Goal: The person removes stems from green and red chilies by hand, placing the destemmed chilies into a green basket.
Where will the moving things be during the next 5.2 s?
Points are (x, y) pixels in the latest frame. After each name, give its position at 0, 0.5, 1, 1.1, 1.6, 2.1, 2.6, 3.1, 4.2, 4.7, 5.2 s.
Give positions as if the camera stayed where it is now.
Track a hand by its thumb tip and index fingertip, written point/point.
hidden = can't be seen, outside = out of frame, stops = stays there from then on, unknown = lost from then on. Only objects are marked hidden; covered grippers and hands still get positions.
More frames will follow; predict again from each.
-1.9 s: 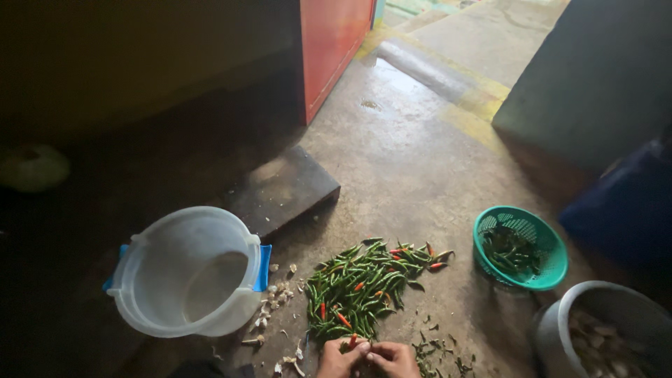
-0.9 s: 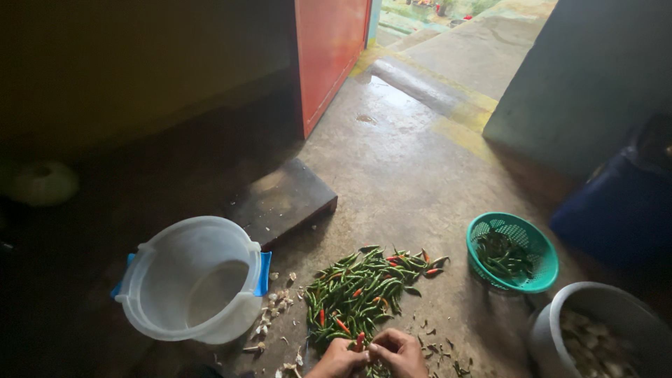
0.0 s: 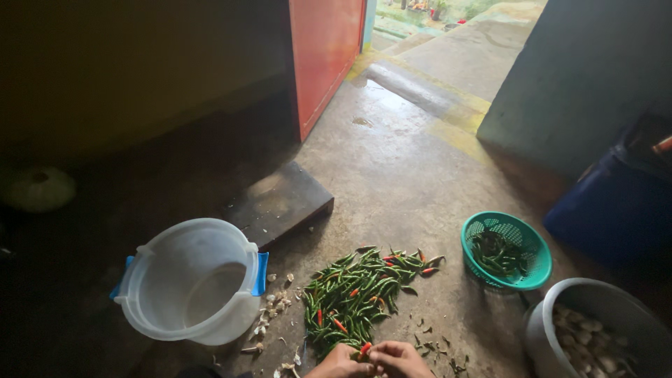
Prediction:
handful of red and green chilies: (364, 351) (370, 355) (341, 310) (339, 304) (336, 307) (360, 335) (374, 341) (378, 349) (481, 233) stops
left hand: (368, 370)/(370, 365) (372, 371)/(373, 365) (344, 328)/(351, 331) (344, 321)/(351, 323) (347, 320)/(349, 323) (366, 350)/(366, 348) (380, 356)/(383, 352) (371, 325)/(375, 323) (343, 331)/(347, 331) (341, 330)/(344, 332) (335, 334)/(339, 336)
right hand: (375, 356)/(372, 354) (388, 351)/(383, 351) (391, 318)/(388, 307) (384, 320)/(385, 309) (384, 327)/(385, 326) (373, 336)/(374, 335) (391, 331)/(379, 332) (381, 327)/(367, 322) (493, 272)/(477, 275) (382, 311)/(386, 295) (378, 317)/(377, 307)

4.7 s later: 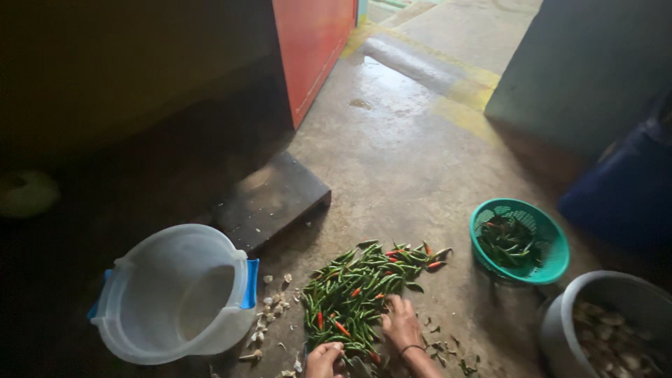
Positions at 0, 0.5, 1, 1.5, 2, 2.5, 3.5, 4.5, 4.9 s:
left hand: (340, 338)/(344, 339) (335, 342)/(339, 343) (364, 337)/(366, 330) (367, 337)/(373, 341) (365, 336)/(373, 337) (380, 364)/(379, 370) (352, 364)/(349, 346) (365, 350)/(366, 354) (366, 335)/(370, 338)
right hand: (383, 316)/(388, 299) (380, 322)/(379, 311) (374, 336)/(370, 330) (379, 337)/(378, 336) (395, 331)/(387, 330) (379, 351)/(384, 348) (379, 321)/(387, 314) (368, 363)/(370, 355) (378, 339)/(376, 340)

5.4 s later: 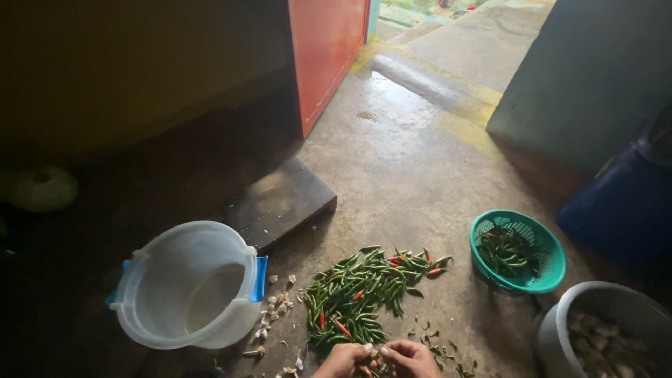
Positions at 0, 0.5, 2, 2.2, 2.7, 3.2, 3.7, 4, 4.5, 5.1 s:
green chili: hidden hidden (379, 340) (368, 344) (368, 362) (352, 365) hidden hidden hidden hidden
left hand: (369, 345)/(376, 353) (377, 345)/(379, 348) (350, 347)/(351, 347) (364, 347)/(364, 342) (363, 355)/(361, 359) (349, 348)/(349, 350) (348, 351)/(352, 361) (349, 354)/(352, 358) (361, 357)/(364, 359) (370, 354)/(369, 351)
right hand: (386, 350)/(381, 349) (383, 350)/(379, 351) (383, 343)/(385, 339) (379, 352)/(377, 343) (373, 357)/(381, 352) (377, 347)/(378, 342) (384, 345)/(389, 342) (381, 344)/(386, 339) (370, 366)/(373, 359) (381, 357)/(386, 358)

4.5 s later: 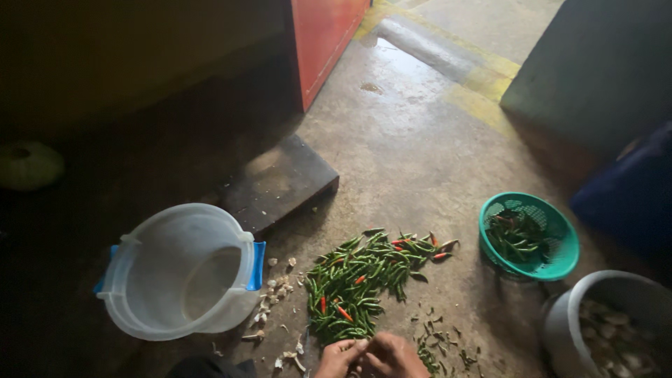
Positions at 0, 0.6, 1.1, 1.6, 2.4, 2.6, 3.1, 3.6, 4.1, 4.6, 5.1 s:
red chili: hidden hidden hidden (376, 341) (383, 341) (378, 345) (359, 332) hidden hidden hidden hidden
green chili: hidden hidden (365, 339) (370, 334) (340, 346) (354, 341) (350, 343) (347, 345) (365, 350) (351, 343) (359, 328)
left hand: (363, 344)/(366, 345) (373, 343)/(371, 339) (341, 333)/(348, 341) (364, 329)/(365, 337) (352, 340)/(353, 347) (369, 340)/(370, 339) (354, 320)/(359, 328) (364, 346)/(363, 352) (382, 358)/(378, 356) (358, 348)/(357, 344) (364, 329)/(366, 330)
right hand: (372, 354)/(375, 347) (383, 343)/(388, 344) (379, 340)/(382, 337) (386, 336)/(382, 338) (385, 351)/(392, 345) (384, 350)/(389, 345) (409, 327)/(411, 326) (392, 342)/(397, 348) (389, 341)/(388, 348) (399, 335)/(397, 338) (375, 333)/(371, 338)

